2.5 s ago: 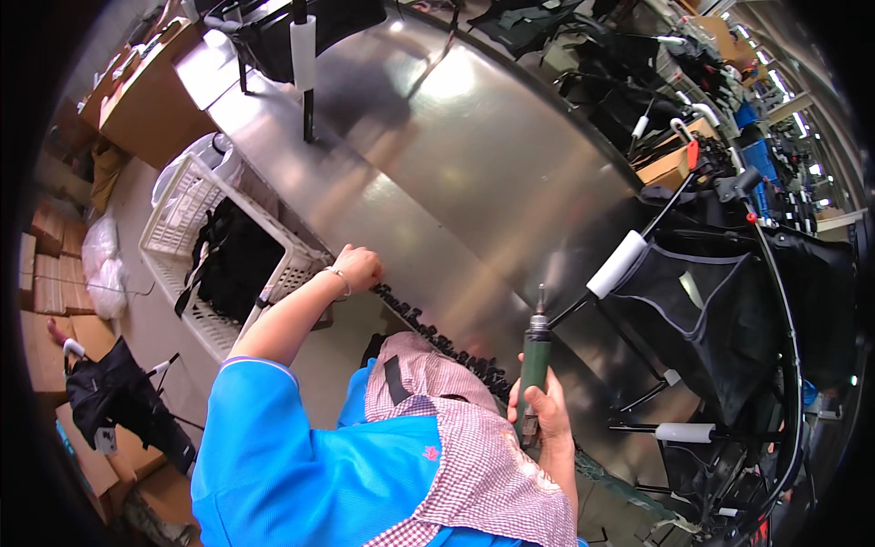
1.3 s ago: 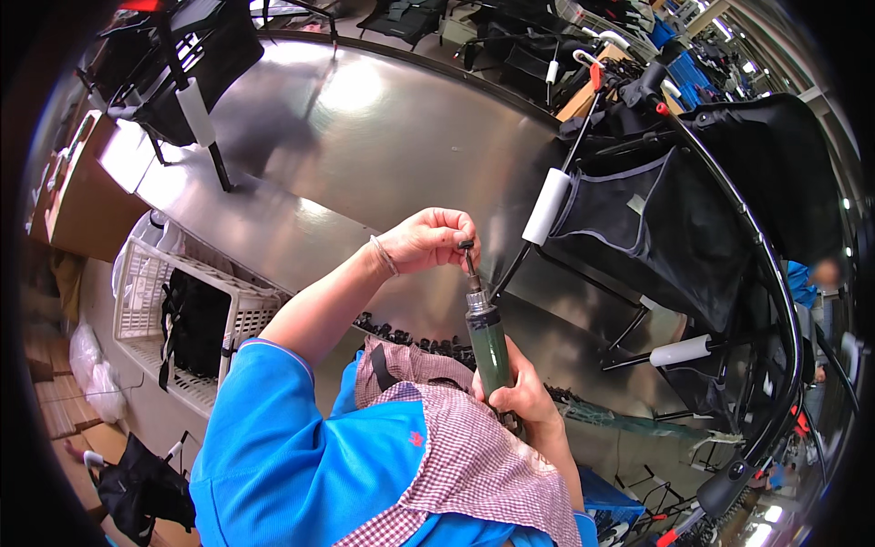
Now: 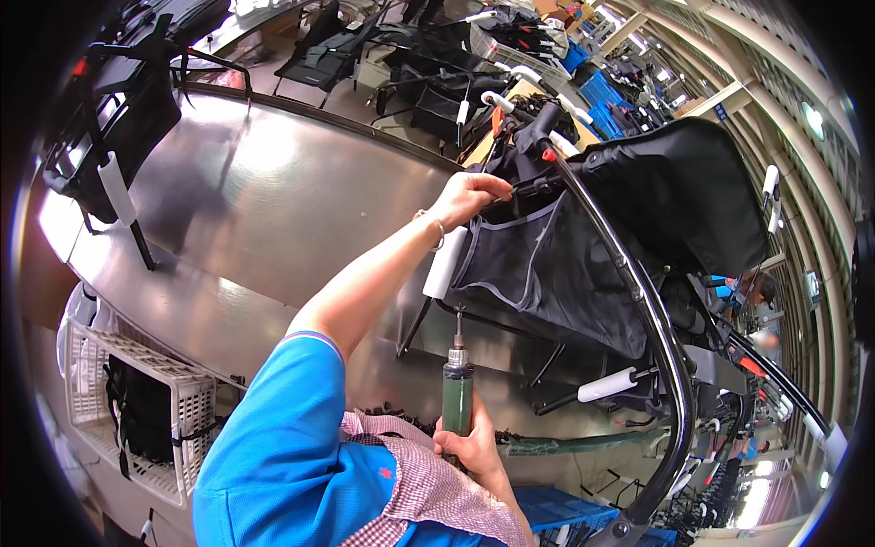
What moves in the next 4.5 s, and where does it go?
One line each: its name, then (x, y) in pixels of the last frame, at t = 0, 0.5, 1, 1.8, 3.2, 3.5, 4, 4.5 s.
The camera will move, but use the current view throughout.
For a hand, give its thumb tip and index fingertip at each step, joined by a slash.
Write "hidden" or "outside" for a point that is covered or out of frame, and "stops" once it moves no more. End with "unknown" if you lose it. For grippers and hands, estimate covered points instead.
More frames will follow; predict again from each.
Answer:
green electric screwdriver: (457, 397) (460, 395) (454, 396) (465, 381) (498, 289) stops
small black screw with cap: (459, 309) (461, 310) (455, 310) (470, 292) (520, 198) (520, 199) (522, 196) (517, 190)
left hand: (493, 199)/(510, 188) (514, 204)/(507, 189) (508, 185)/(508, 179) (510, 209)/(512, 196) (513, 205)/(519, 190) (512, 202)/(519, 190) (513, 198)/(517, 184) (504, 192)/(506, 176)
right hand: (435, 436)/(451, 391) (437, 434)/(454, 389) (430, 431)/(452, 382) (442, 411)/(459, 373) (494, 290)/(475, 312) (509, 288)/(479, 311) (503, 278)/(475, 305) (554, 283)/(489, 251)

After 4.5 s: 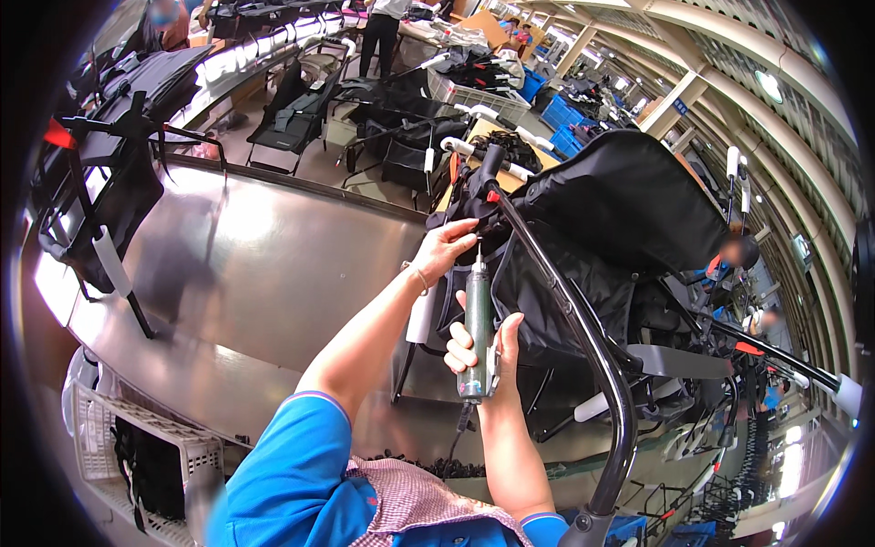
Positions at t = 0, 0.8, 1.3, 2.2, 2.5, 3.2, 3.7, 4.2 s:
green electric screwdriver: (477, 325) (473, 320) (472, 323) (466, 332) (445, 338) (454, 322) (459, 340) (478, 387)
small black screw with cap: (480, 237) (483, 237) (486, 239) hidden hidden (444, 227) (450, 232) (477, 275)
left hand: (473, 238)/(473, 223) (449, 364)/(451, 358) (425, 312)/(429, 302) (468, 256)/(468, 251) (387, 281)/(384, 266) (433, 384)/(431, 366) (388, 300)/(384, 299) (471, 234)/(470, 228)
right hand: (526, 317)/(463, 296) (517, 314)/(463, 288) (512, 311)/(462, 291) (505, 317)/(451, 306) (501, 325)/(423, 309) (513, 307)/(432, 279) (514, 345)/(434, 311) (504, 419)/(453, 358)

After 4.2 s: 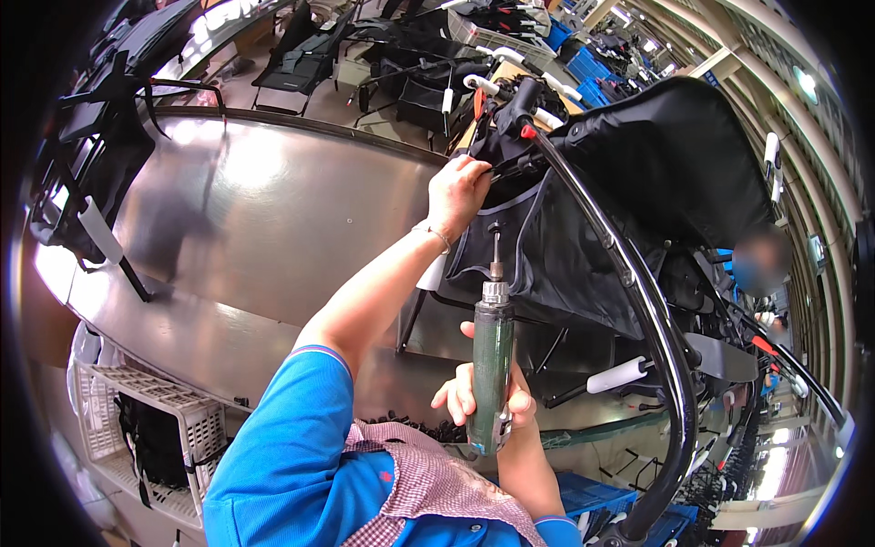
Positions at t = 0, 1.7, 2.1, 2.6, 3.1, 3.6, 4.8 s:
green electric screwdriver: (491, 362) (486, 359) (490, 315) (490, 295) (490, 283) (489, 280) (429, 424)
small black screw with cap: (496, 228) (493, 235) (503, 199) (505, 186) (508, 180) (506, 177) hidden
left hand: (487, 176)/(487, 169) (501, 183)/(502, 173) (507, 184)/(503, 164) (500, 189)/(500, 167) (501, 188)/(505, 169) (499, 183)/(502, 172) (323, 406)/(324, 405)
right hand: (519, 404)/(463, 325) (508, 384)/(466, 321) (510, 324)/(476, 285) (505, 292)/(479, 281) (499, 284)/(479, 275) (504, 276)/(465, 293) (432, 451)/(414, 413)

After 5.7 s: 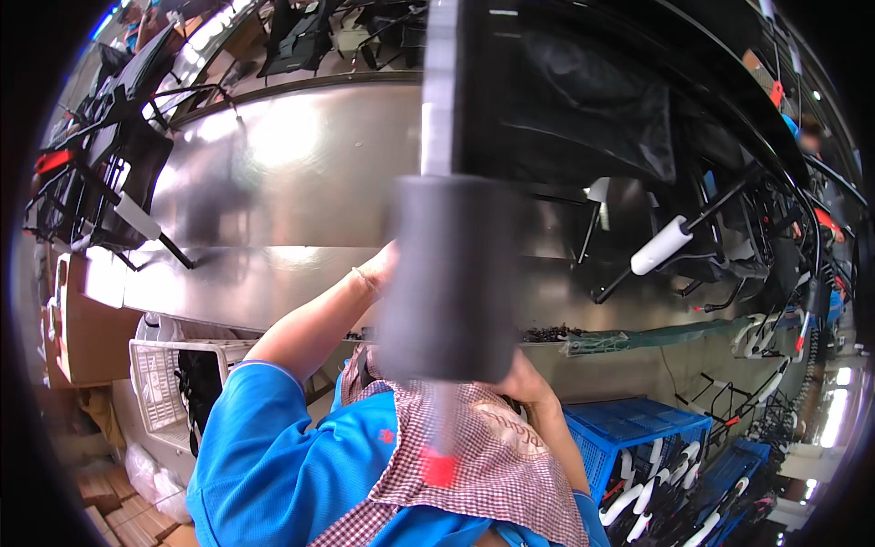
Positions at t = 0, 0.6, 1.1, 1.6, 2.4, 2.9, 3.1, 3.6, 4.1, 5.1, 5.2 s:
green electric screwdriver: (505, 327) (541, 335) (603, 326) (623, 323) (608, 319) (614, 318) (616, 322) (625, 329) (630, 326) (645, 188) (646, 187)
black stroller frame with fabric seat and basket: (574, 82) (574, 82) (652, 94) (710, 114) stops
small black screw with cap: hidden (537, 251) (592, 241) (636, 233) (621, 229) (625, 230) (622, 234) (627, 247) (637, 239) hidden hidden
left hand: (444, 251)/(446, 252) (537, 234)/(536, 233) outside (657, 146)/(629, 108) (596, 82)/(590, 90) (590, 76)/(585, 77) (604, 83)/(595, 75) (629, 89)/(622, 82) (619, 87)/(609, 78) (582, 82)/(578, 76) (581, 82)/(577, 76)
right hand: (470, 386)/(473, 326) (517, 379)/(538, 324) (581, 358)/(597, 316) (608, 359)/(614, 306) (590, 354)/(599, 304) (598, 352)/(605, 301) (599, 355)/(608, 305) (610, 363)/(616, 315) (614, 357)/(620, 311) (643, 214)/(624, 177) (644, 210)/(623, 175)

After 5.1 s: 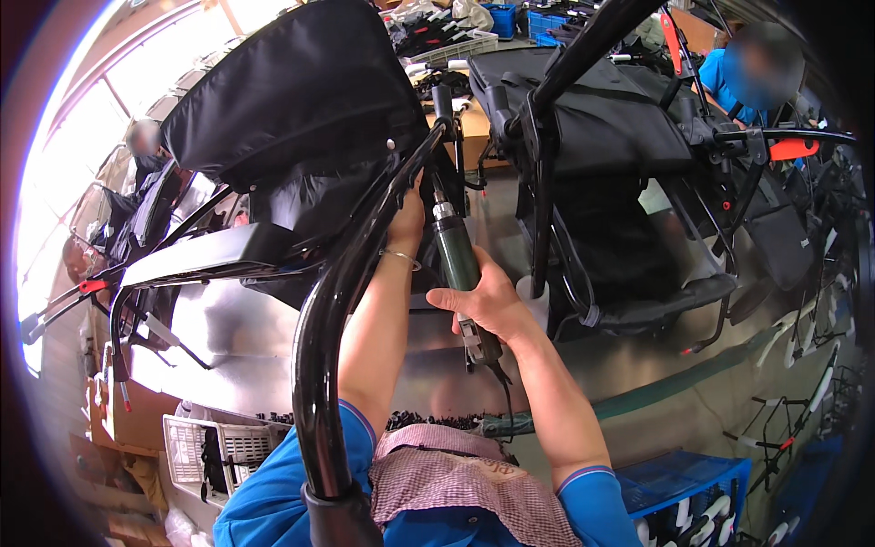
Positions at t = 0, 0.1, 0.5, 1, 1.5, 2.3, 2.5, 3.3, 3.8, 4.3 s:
green electric screwdriver: (458, 263) (459, 261) (457, 248) (447, 253) (461, 288) (476, 418) (463, 419) (459, 434) (481, 425) (500, 404)
small black screw with cap: hidden hidden hidden hidden hidden hidden hidden (403, 374) (431, 354) (478, 312)
left hand: (416, 171)/(413, 166) (416, 171)/(413, 166) (415, 167)/(414, 157) (416, 159)/(419, 155) (417, 158)/(425, 146) (341, 411)/(340, 405) (335, 418)/(335, 415) (392, 371)/(395, 371) (423, 344)/(427, 348) (469, 250)/(462, 239)
right hand: (427, 298)/(448, 257) (427, 295)/(447, 255) (425, 280)/(457, 240) (428, 227)/(432, 250) (459, 213)/(459, 252) (471, 456)/(467, 407) (457, 458)/(454, 408) (447, 481)/(459, 409) (467, 472)/(479, 396) (475, 444)/(495, 380)

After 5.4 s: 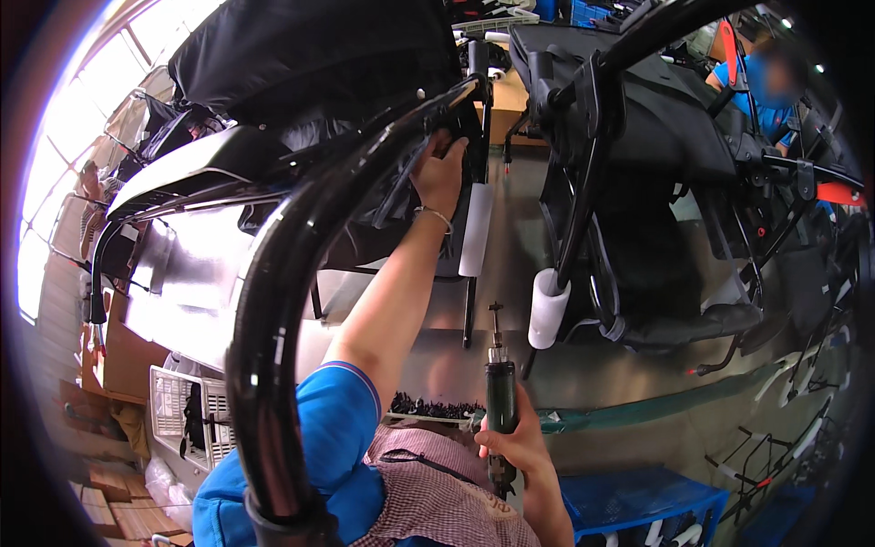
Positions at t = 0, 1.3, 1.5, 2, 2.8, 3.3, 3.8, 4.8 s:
green electric screwdriver: (500, 403) (475, 243) (475, 232) (473, 233) (488, 293) (390, 353) (123, 293) hidden
black stroller frame with fabric seat and basket: (321, 130) (321, 130) (321, 130) (321, 130) (321, 130) (321, 130) (300, 153) (130, 253)
left hand: (462, 141)/(448, 136) (452, 151)/(446, 147) (453, 154)/(450, 149) (454, 149)/(450, 144) (439, 269)/(448, 259) (308, 236)/(312, 232) (347, 171)/(352, 183) (181, 307)/(174, 300)
right hand: (471, 438)/(497, 382) (439, 257)/(464, 217) (436, 249)/(463, 209) (446, 227)/(456, 221) (467, 304)/(479, 293) (371, 335)/(388, 315) (108, 304)/(125, 319) (314, 259)/(330, 235)

